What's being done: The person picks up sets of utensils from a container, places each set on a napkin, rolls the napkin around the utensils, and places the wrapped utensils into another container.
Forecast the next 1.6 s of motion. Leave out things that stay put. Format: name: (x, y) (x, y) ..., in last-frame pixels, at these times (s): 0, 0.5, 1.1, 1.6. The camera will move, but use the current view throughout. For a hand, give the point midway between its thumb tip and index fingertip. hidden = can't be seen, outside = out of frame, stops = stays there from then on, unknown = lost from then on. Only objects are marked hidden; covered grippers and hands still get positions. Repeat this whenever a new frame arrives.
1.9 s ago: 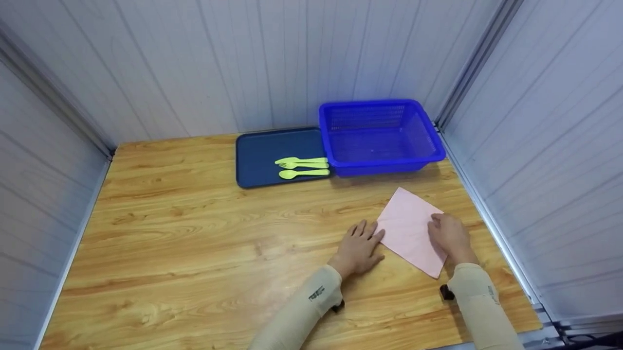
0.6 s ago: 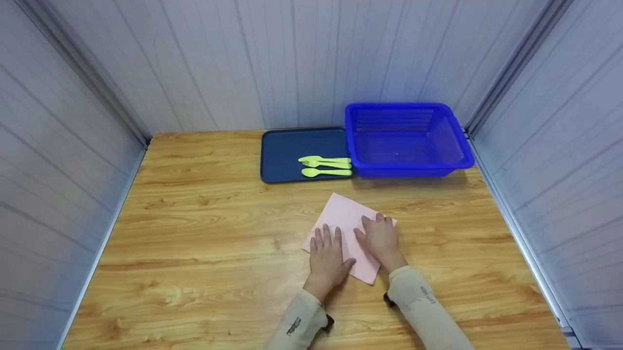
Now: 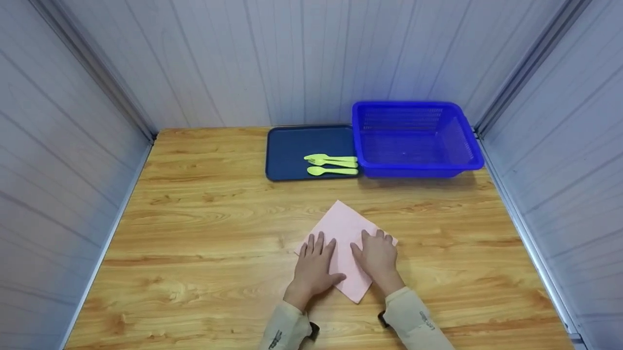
left hand: (337, 255) (335, 256) (325, 207) (333, 171)

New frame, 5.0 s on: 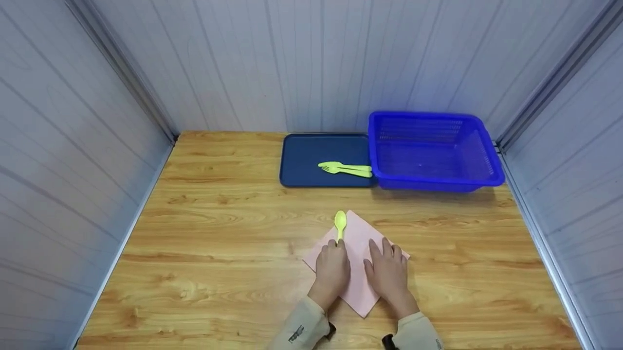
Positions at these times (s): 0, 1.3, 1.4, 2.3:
left hand: (340, 247) (342, 255) (338, 244) (341, 177)

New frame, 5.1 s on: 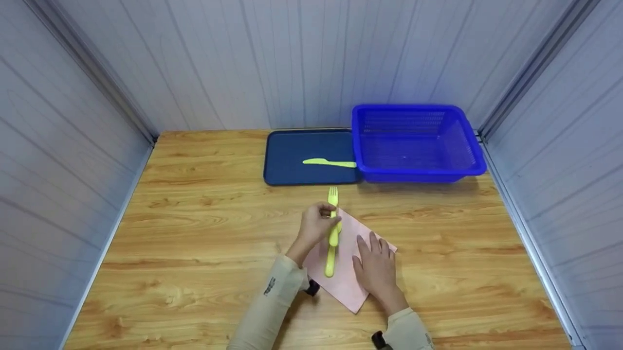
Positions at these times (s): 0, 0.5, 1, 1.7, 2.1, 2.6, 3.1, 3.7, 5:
yellow-green plastic fork: (333, 217) (348, 238) (342, 245) stops
left hand: (334, 212) (351, 234) (344, 241) (339, 249) (343, 260) (344, 258) (340, 260) (340, 258) (339, 262)
right hand: (353, 245) (353, 245) (353, 245) (353, 245) (353, 245) (353, 245) (357, 254) (355, 259) unknown

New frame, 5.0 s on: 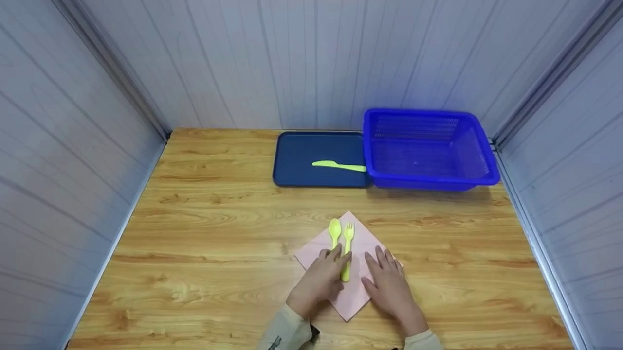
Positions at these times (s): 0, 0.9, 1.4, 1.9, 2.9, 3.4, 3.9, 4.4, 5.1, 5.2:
yellow-green plastic knife: (339, 166) (339, 166) (339, 166) (339, 166) (329, 180) (346, 200) (360, 243) (358, 250) stops
left hand: (344, 267) (332, 198) (343, 177) (358, 174) (342, 187) (351, 209) (359, 247) (354, 264) (352, 280) (352, 279)

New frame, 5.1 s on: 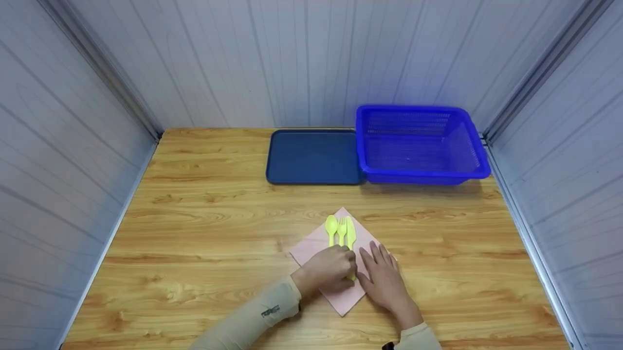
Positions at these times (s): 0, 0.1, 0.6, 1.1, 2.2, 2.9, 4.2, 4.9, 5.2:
left hand: (348, 275) (347, 274) (331, 259) (318, 271) (323, 274) (322, 274) (334, 278) (349, 287) (348, 285)
right hand: (356, 259) (356, 259) (357, 259) (354, 267) (350, 305) (345, 297) (340, 256) stops

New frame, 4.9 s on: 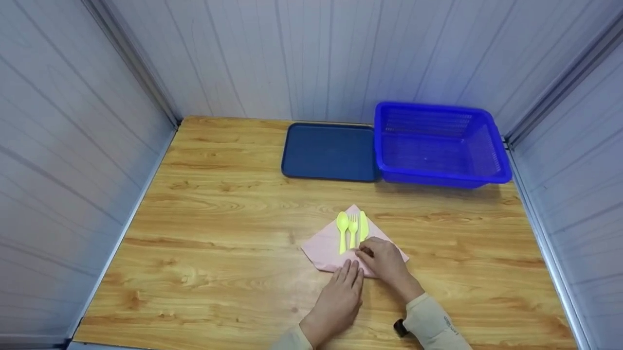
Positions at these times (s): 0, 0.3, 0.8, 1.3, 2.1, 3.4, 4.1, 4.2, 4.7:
pink napkin: (353, 247) (354, 246) (354, 247) (353, 247) (339, 245) stops
left hand: (359, 283) (358, 281) (360, 280) (361, 282) (360, 282) (359, 281) (354, 283) (353, 285) (344, 284)
right hand: (354, 249) (353, 248) (371, 239) (390, 253) (356, 251) (356, 263) (350, 264) (350, 263) (339, 264)

